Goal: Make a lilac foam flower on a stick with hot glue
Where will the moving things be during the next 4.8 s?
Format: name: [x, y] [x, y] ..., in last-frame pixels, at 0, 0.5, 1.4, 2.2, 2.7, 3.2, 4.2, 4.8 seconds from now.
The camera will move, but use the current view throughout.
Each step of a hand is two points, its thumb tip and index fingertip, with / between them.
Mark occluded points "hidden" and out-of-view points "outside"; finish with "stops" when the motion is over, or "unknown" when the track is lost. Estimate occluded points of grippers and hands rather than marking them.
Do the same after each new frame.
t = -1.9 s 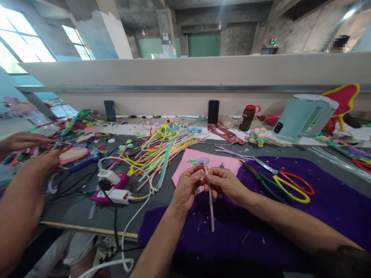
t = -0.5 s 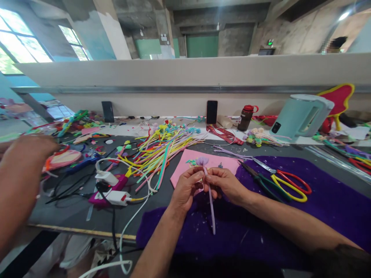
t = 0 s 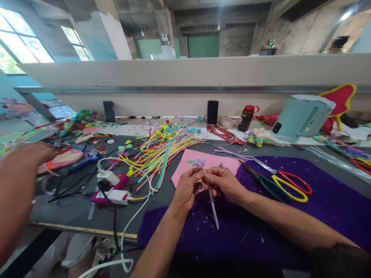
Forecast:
lilac foam flower on a stick: [208, 185] [209, 185] [196, 189] [197, 193] [196, 195] [195, 194] [195, 195] [201, 186]
left hand: [205, 172]/[206, 172] [205, 172]/[205, 172] [206, 171]/[204, 176] [211, 174]/[208, 179] [213, 179]/[211, 185] [211, 179]/[209, 184] [211, 180]/[210, 184] [203, 169]/[204, 170]
right hand: [205, 175]/[207, 182] [204, 176]/[207, 180] [211, 170]/[209, 157] [214, 164]/[208, 159] [219, 187]/[206, 167] [216, 181]/[210, 172] [214, 182]/[208, 173] [214, 164]/[212, 164]

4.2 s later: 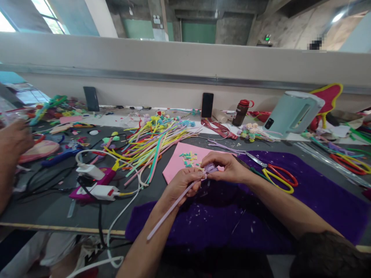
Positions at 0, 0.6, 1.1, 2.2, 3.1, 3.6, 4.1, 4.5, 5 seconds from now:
lilac foam flower on a stick: [187, 190] [193, 180] [205, 177] [201, 181] [201, 181] [205, 178] [205, 179] [204, 179] [214, 181]
left hand: [204, 175]/[202, 179] [195, 163]/[197, 164] [195, 163]/[197, 161] [196, 165]/[195, 165] [195, 165]/[195, 163] [198, 166]/[198, 160] [196, 165]/[198, 165] [198, 166]/[197, 170] [194, 162]/[197, 167]
right hand: [207, 177]/[201, 168] [208, 158]/[206, 159] [198, 165]/[201, 170] [195, 171]/[199, 176] [195, 174]/[198, 176] [199, 168]/[202, 174] [199, 169]/[201, 174] [200, 169]/[202, 174] [206, 166]/[203, 170]

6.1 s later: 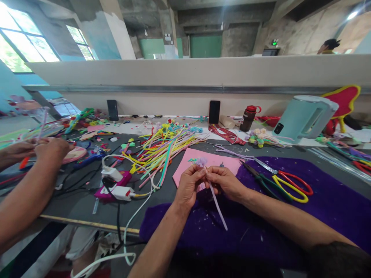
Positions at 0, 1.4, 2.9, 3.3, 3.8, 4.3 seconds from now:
right hand: [207, 175]/[207, 180] [204, 177]/[207, 183] [206, 175]/[204, 181] [207, 173]/[208, 181] [211, 168]/[207, 174] [210, 173]/[206, 179]

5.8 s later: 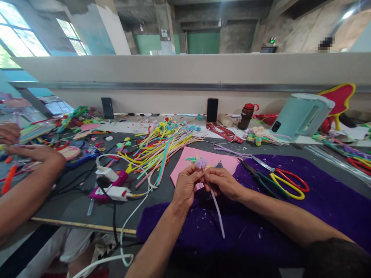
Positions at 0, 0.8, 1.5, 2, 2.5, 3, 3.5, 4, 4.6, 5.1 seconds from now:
right hand: [205, 176]/[205, 183] [209, 169]/[207, 177] [205, 174]/[206, 179] [204, 175]/[206, 181] [205, 175]/[206, 178] [209, 170]/[207, 176] [208, 172]/[207, 178] [206, 175]/[206, 181] [204, 176]/[203, 182] [203, 177]/[203, 182]

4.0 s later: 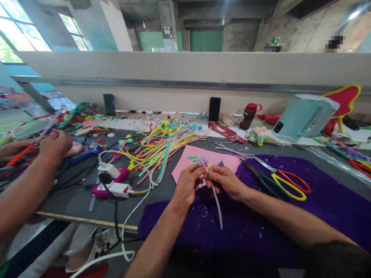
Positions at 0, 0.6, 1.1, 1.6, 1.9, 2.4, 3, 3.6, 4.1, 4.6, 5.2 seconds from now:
left hand: [206, 168]/[207, 167] [206, 168]/[207, 168] [205, 167]/[205, 167] [206, 167]/[208, 162] [206, 168]/[206, 166] [204, 167]/[204, 166] [203, 167]/[200, 163] [205, 169]/[202, 167] [206, 170]/[205, 168] [208, 172]/[206, 170] [208, 171]/[208, 170]

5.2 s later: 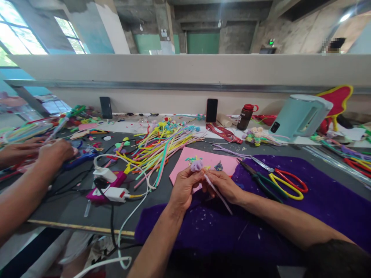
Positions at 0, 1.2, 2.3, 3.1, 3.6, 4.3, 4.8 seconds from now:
lilac foam flower on a stick: [210, 183] [203, 170] [210, 178] [208, 167] [217, 166] [208, 180] [201, 213]
left hand: [204, 173]/[203, 172] [196, 167]/[196, 180] [201, 179]/[192, 153] [195, 168]/[194, 162] [220, 172]/[216, 168] [205, 156]/[200, 155] [202, 192]/[200, 190]
right hand: [206, 174]/[202, 184] [209, 171]/[206, 177] [206, 180]/[206, 180] [211, 173]/[210, 177] [224, 176]/[220, 182] [254, 184]/[252, 188] [215, 203]/[210, 201]

